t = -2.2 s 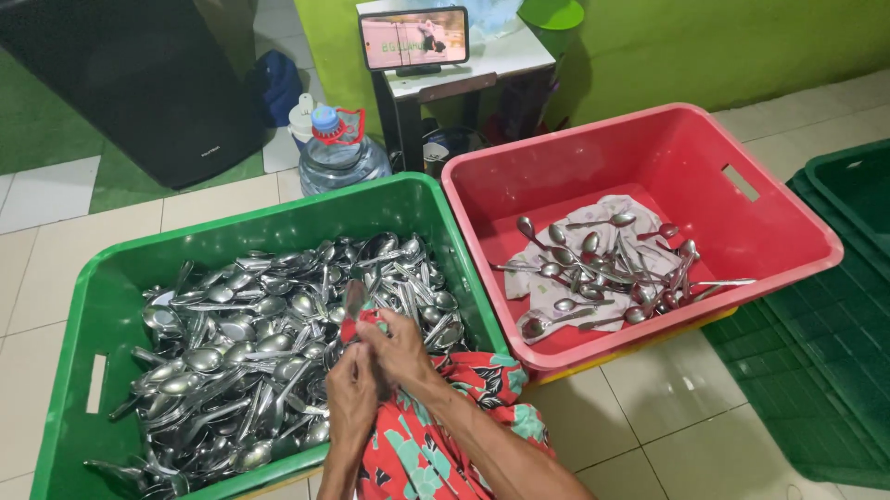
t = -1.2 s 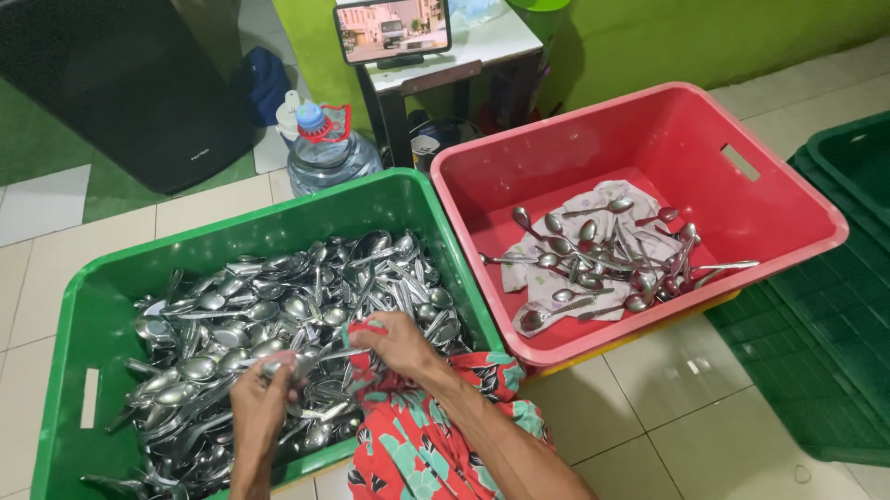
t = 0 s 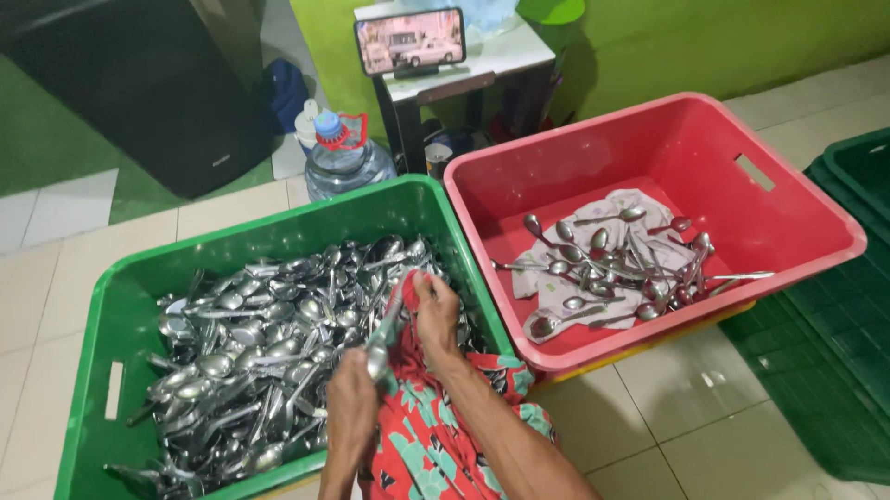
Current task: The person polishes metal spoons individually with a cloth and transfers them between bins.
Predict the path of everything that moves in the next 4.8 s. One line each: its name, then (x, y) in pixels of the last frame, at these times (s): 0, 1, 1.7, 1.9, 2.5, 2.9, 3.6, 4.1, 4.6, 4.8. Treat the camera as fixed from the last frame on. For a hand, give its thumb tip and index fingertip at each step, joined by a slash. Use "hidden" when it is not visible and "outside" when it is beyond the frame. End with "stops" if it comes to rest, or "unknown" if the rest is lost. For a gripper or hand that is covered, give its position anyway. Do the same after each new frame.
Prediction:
red floral cloth: (424, 410) (430, 412) (429, 429) (425, 429) (422, 419) (434, 431) (443, 433) (429, 403) stops
metal spoon: (384, 337) (365, 313) (371, 309) (371, 312) (344, 355) (341, 339) (504, 186) hidden hidden hidden
left hand: (358, 355)/(373, 364) (363, 330)/(366, 331) (375, 331)/(388, 337) (359, 321)/(354, 326) (315, 304)/(347, 295) (312, 309)/(323, 300) (342, 234)/(355, 220) (357, 313)/(354, 310) (359, 321)/(357, 314) (346, 308)/(343, 303)
right hand: (417, 275)/(409, 285) (419, 277)/(418, 283) (381, 311)/(382, 324) (387, 307)/(386, 319) (358, 324)/(349, 295) (357, 365)/(361, 359) (374, 385)/(377, 380) (427, 280)/(435, 289) (418, 301)/(416, 288) (413, 291)/(420, 281)

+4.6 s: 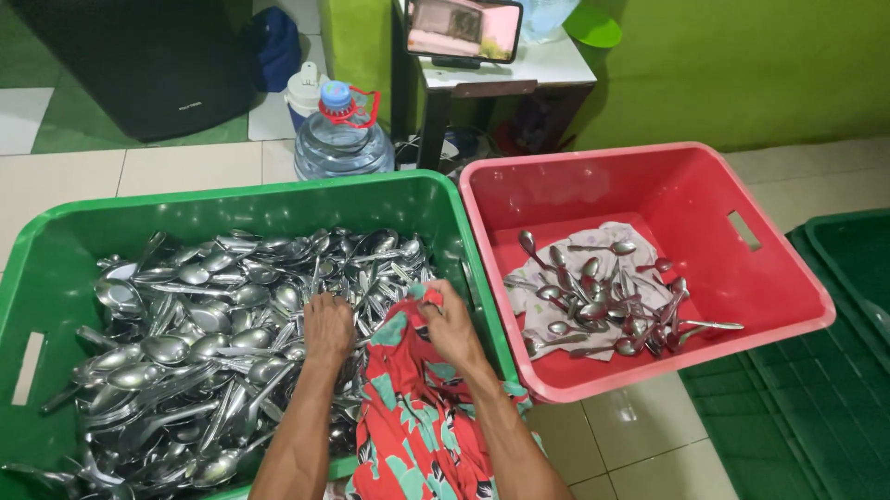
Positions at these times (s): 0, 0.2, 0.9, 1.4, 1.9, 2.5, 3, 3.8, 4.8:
red floral cloth: (420, 410) (421, 416) (428, 437) (428, 436) (425, 447) (416, 427) (416, 437) (420, 438) (413, 420)
metal spoon: hidden hidden (357, 300) (382, 335) (389, 341) (396, 348) (363, 337) (329, 332) (420, 275)
left hand: (340, 315)/(338, 307) (333, 302)/(329, 295) (358, 322)/(358, 317) (366, 348)/(375, 356) (369, 335)/(371, 341) (387, 348)/(397, 365) (372, 340)/(362, 321) (313, 346)/(301, 323) (389, 330)/(380, 346)
right hand: (420, 308)/(417, 293) (418, 297)/(424, 286) (403, 311)/(403, 288) (423, 301)/(416, 281) (380, 323)/(370, 323) (432, 287)/(426, 293) (409, 296)/(384, 303) (393, 303)/(389, 306) (408, 286)/(407, 304)

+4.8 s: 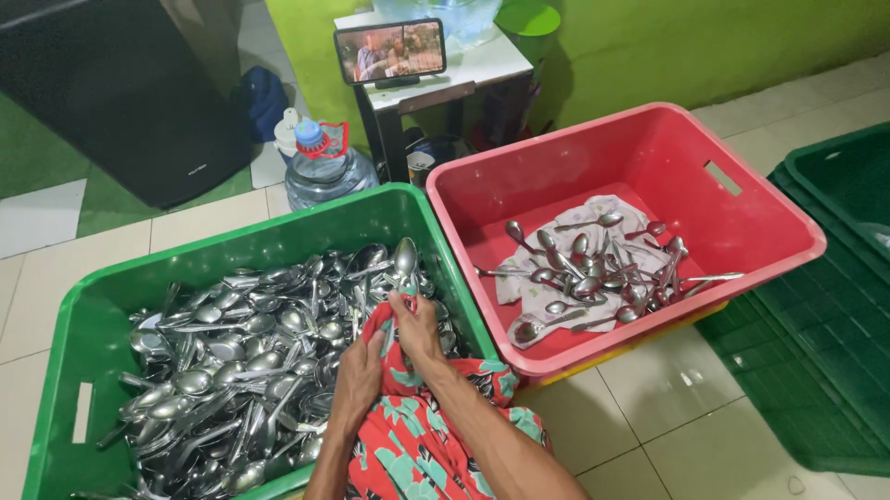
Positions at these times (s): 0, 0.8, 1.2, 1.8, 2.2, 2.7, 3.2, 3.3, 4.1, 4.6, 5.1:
red floral cloth: (414, 417) (424, 439) (418, 441) (419, 451) (417, 437) (418, 423) (422, 436) (420, 428) (416, 421) (416, 399) (413, 399)
metal spoon: (403, 282) (350, 316) (318, 325) (363, 330) (365, 327) (376, 327) (391, 339) (376, 332) (363, 323) (350, 314) (346, 303)
left hand: (381, 336)/(378, 353) (356, 332)/(367, 321) (309, 338)/(329, 337) (368, 343)/(373, 347) (363, 342)/(370, 351) (367, 343)/(380, 361) (377, 354)/(384, 373) (369, 350)/(377, 367) (358, 345)/(368, 357) (342, 334)/(356, 350) (340, 335)/(351, 348)
right hand: (392, 294)/(395, 310) (365, 332)/(368, 320) (376, 359)/(352, 336) (388, 318)/(387, 307) (397, 315)/(396, 300) (400, 293)/(381, 292) (403, 292)/(413, 306) (413, 287)/(414, 307) (416, 289)/(416, 288) (429, 279)/(415, 284) (421, 287)/(411, 296)

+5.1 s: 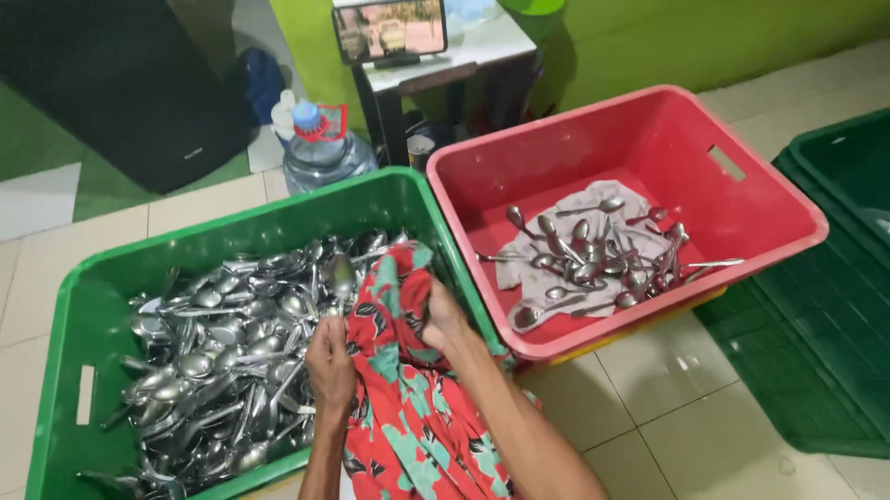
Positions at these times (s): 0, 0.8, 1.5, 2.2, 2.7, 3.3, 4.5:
red floral cloth: (410, 389) (417, 419) (416, 422) (416, 422) (413, 420) (417, 430) (416, 418)
metal spoon: (341, 294) (373, 329) (358, 312) (379, 298) (383, 297) (292, 339) (370, 331)
left hand: (336, 326)/(347, 339) (378, 342)/(377, 360) (366, 338)/(370, 349) (363, 337)/(364, 342) (348, 344)/(345, 338) (259, 296)/(285, 294) (363, 348)/(368, 347)
right hand: (416, 278)/(406, 287) (391, 292)/(401, 293) (382, 304)/(389, 290) (380, 305)/(373, 310) (390, 295)/(388, 309) (335, 373)/(337, 378) (402, 291)/(390, 302)

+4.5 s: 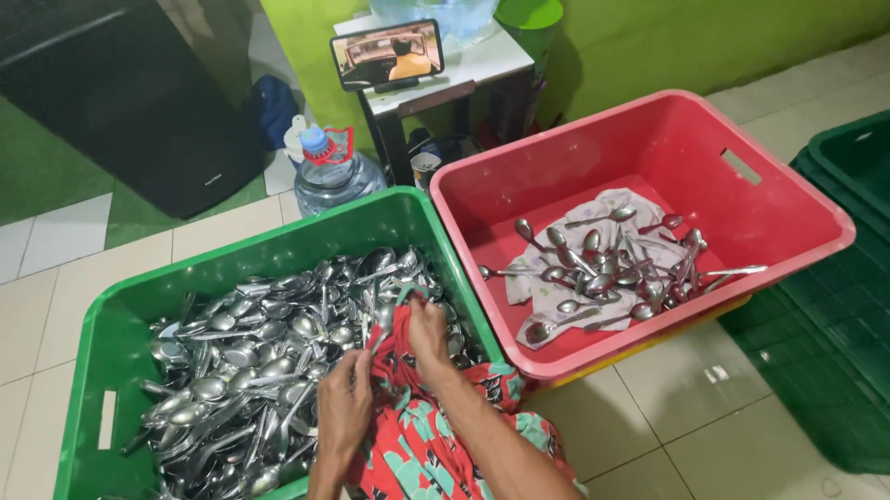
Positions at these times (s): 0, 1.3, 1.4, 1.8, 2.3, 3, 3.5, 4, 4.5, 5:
metal spoon: (375, 337) (276, 320) (283, 312) (364, 353) (386, 291) (310, 317) (358, 341) (371, 361) (383, 380) (379, 361)
left hand: (368, 355)/(374, 354) (293, 316)/(318, 309) (290, 325)/(310, 319) (363, 360)/(368, 357) (381, 349)/(376, 339) (287, 296)/(305, 294) (351, 344)/(353, 332) (363, 360)/(374, 366) (384, 364)/(388, 356) (381, 372)/(384, 376)
right hand: (408, 296)/(397, 307) (366, 334)/(370, 353) (387, 314)/(382, 328) (386, 312)/(378, 306) (383, 313)/(375, 327) (377, 323)/(371, 331) (371, 331)/(372, 320) (379, 315)/(368, 308) (394, 300)/(389, 308) (399, 301)/(392, 309)

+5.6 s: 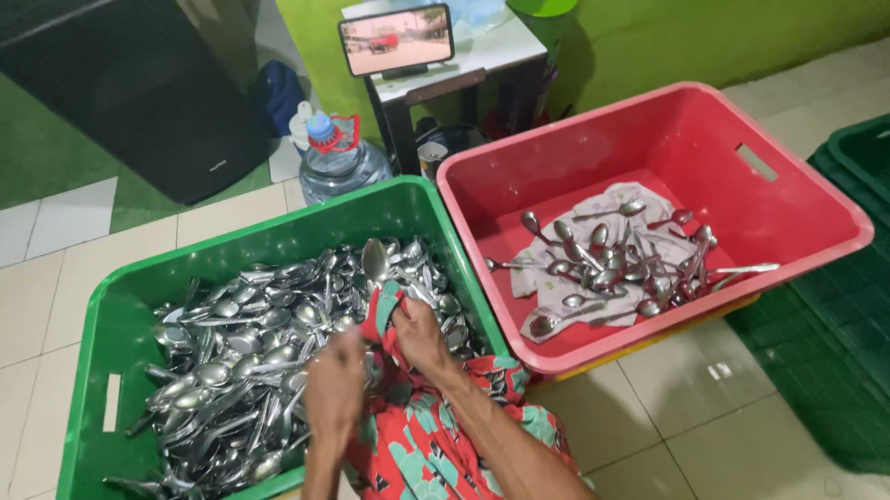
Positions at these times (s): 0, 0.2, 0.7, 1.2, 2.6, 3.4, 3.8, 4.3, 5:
red floral cloth: (428, 424) (430, 434) (420, 405) (440, 411) (436, 425) (455, 419) (448, 413) (456, 409) (453, 428)
metal spoon: (375, 281) (349, 301) hidden hidden (341, 319) (381, 310) (373, 349) (324, 312) hidden
left hand: (367, 333)/(369, 363) (354, 302)/(369, 320) (326, 310)/(359, 343) (372, 410)/(377, 404) (344, 339)/(355, 327) (374, 336)/(382, 355) (345, 281)/(360, 279) (302, 272)/(304, 275) (396, 269)/(395, 257)
right hand: (392, 305)/(388, 320) (371, 320)/(368, 336) (418, 262)/(388, 272) (421, 250)/(415, 269) (403, 296)/(411, 287) (377, 318)/(373, 320) (359, 332)/(358, 336) (356, 363)/(362, 347) (366, 345)/(371, 341)

